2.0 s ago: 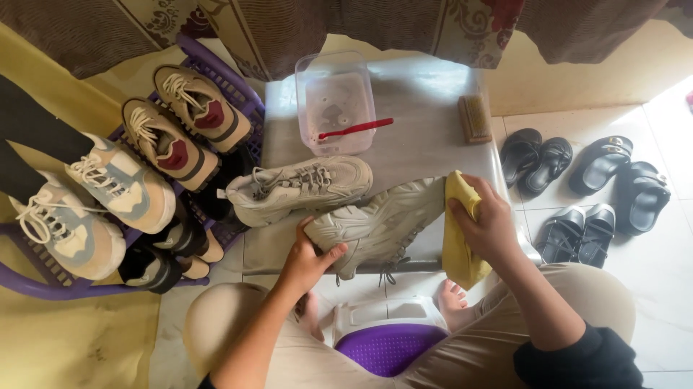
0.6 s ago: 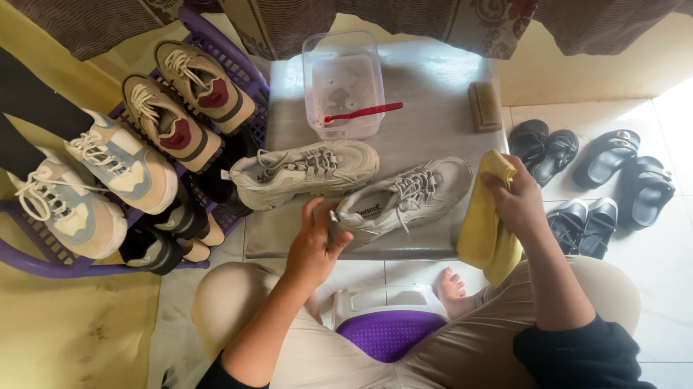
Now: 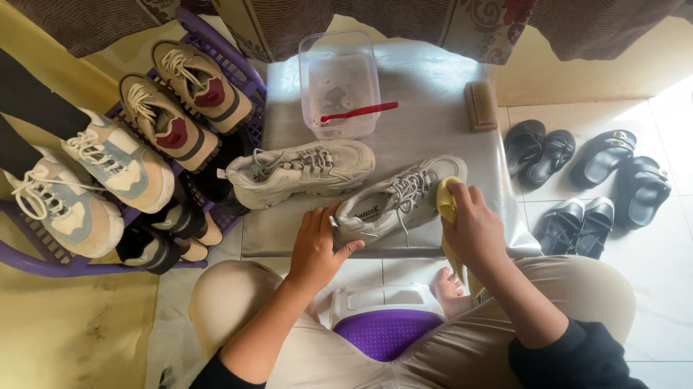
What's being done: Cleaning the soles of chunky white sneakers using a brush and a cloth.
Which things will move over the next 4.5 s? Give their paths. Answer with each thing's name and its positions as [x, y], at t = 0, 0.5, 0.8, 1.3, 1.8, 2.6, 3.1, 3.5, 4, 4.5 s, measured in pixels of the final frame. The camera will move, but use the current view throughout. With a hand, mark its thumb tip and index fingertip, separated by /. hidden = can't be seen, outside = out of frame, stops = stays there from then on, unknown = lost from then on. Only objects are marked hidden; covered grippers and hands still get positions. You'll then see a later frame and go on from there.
chunky white sneaker: [398, 202] [415, 203] [423, 189] [434, 156] stops
chunky white sneaker: [300, 173] [300, 173] [300, 173] [300, 173] [303, 171] [322, 213] [323, 215] stops
folded yellow cloth: [452, 221] [463, 230] [493, 218] [497, 217] [490, 223] [406, 277] [385, 232] [374, 247] [383, 250] [390, 244]
left hand: [367, 241]/[342, 203] [407, 282]/[378, 237] [416, 262]/[389, 224] [427, 227]/[397, 186] [289, 191]/[272, 180] [297, 221]/[275, 214] [301, 215]/[281, 216] [305, 219]/[284, 220] stops
right hand: [449, 215]/[450, 189] [456, 195]/[461, 174] [506, 174]/[517, 158] [510, 178]/[519, 161] [501, 183]/[511, 165] [383, 256]/[379, 232] [370, 222]/[380, 182] [368, 241]/[359, 211] [373, 233]/[376, 199] [382, 220]/[388, 190]

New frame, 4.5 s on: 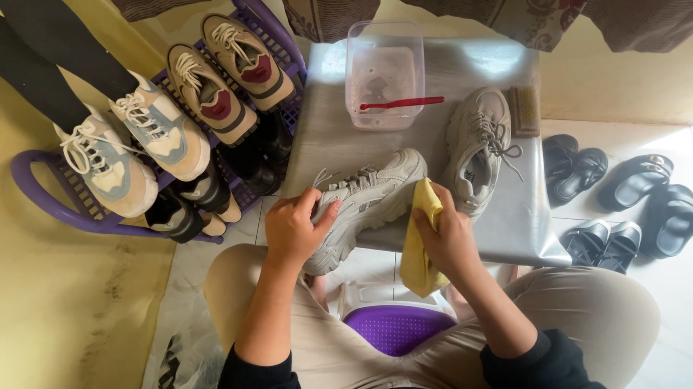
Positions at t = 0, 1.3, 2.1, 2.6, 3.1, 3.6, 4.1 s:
folded yellow cloth: [421, 239] [391, 275] [412, 247] [401, 258] [392, 272] [395, 269] [425, 234]
right hand: [416, 215]/[425, 185] [378, 262]/[371, 229] [404, 225]/[414, 195] [388, 239]/[391, 209] [375, 254]/[373, 225] [381, 249]/[384, 219] [426, 209]/[433, 180]

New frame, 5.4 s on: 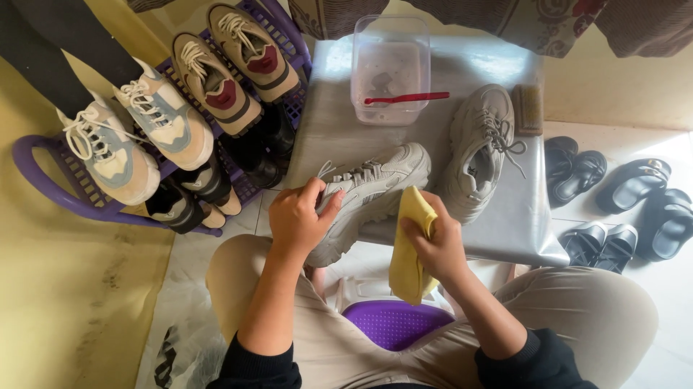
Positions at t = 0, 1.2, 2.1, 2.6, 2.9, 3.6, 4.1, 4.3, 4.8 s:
folded yellow cloth: [410, 245] [405, 250] [399, 268] [398, 259] [408, 245] [402, 254] [406, 250] [396, 267] [405, 250]
right hand: [407, 224]/[413, 195] [398, 230]/[406, 202] [383, 247]/[383, 219] [389, 238]/[396, 209] [401, 228]/[409, 201] [399, 229]/[407, 201] [402, 228]/[407, 201] [384, 247]/[382, 220] [398, 229]/[403, 203]

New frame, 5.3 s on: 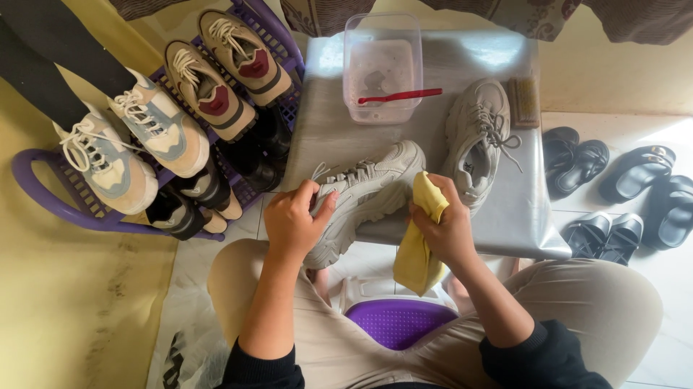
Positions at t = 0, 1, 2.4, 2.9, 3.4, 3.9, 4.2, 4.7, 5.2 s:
folded yellow cloth: [420, 234] [417, 234] [408, 243] [403, 248] [409, 244] [408, 247] [397, 256] [397, 257] [413, 242]
right hand: [412, 208]/[422, 180] [396, 213]/[400, 183] [392, 222]/[397, 194] [388, 229]/[390, 199] [399, 222]/[404, 194] [392, 226]/[395, 197] [379, 239]/[380, 210] [378, 240]/[378, 211] [398, 222]/[404, 193]

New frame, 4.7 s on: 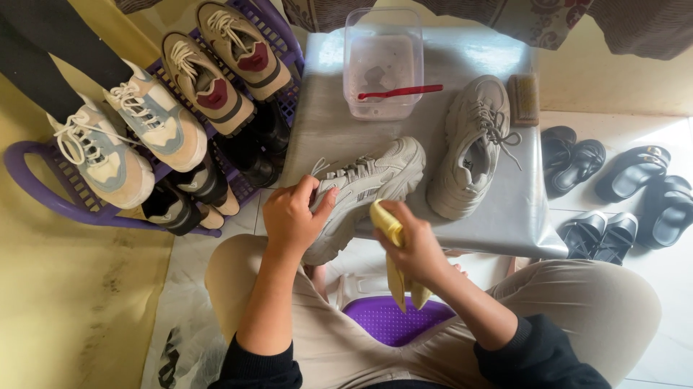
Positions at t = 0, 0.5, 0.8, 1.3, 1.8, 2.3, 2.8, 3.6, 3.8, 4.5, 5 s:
folded yellow cloth: [395, 254] [411, 239] [404, 244] [406, 240] [404, 241] [388, 251] [388, 259] [386, 258] [383, 280] [388, 258] [401, 249]
right hand: [376, 238]/[377, 208] [396, 219]/[403, 191] [387, 225]/[392, 195] [393, 219]/[402, 190] [389, 221]/[397, 192] [374, 235]/[378, 207] [372, 239]/[373, 211] [369, 240]/[369, 213] [356, 259]/[350, 230] [371, 238]/[371, 210] [385, 223]/[393, 197]

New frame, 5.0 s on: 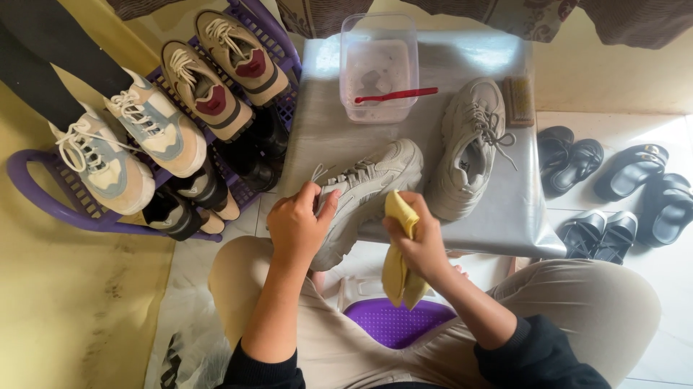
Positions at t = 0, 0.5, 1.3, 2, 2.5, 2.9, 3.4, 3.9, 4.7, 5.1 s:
chunky white sneaker: [360, 199] [360, 199] [359, 198] [348, 188] [338, 187] [336, 187] [349, 194] [353, 194] [353, 205] [353, 208]
folded yellow cloth: [401, 250] [395, 250] [397, 257] [436, 250] [455, 238] [452, 241] [452, 239] [450, 239] [427, 241] [404, 237]
left hand: [339, 193]/[318, 199] [338, 194]/[318, 198] [337, 192]/[317, 198] [345, 200]/[328, 201] [328, 186]/[301, 183] [324, 185]/[295, 181] [328, 197]/[318, 184] [336, 186]/[325, 183] [336, 199]/[347, 194] [363, 199]/[346, 195]
right hand: [384, 224]/[392, 199] [387, 222]/[393, 203] [385, 228]/[391, 204] [412, 228]/[411, 202] [444, 210]/[449, 181] [443, 212]/[448, 183] [441, 213]/[446, 183] [437, 214]/[444, 185] [414, 216]/[419, 186] [391, 205]/[395, 179]

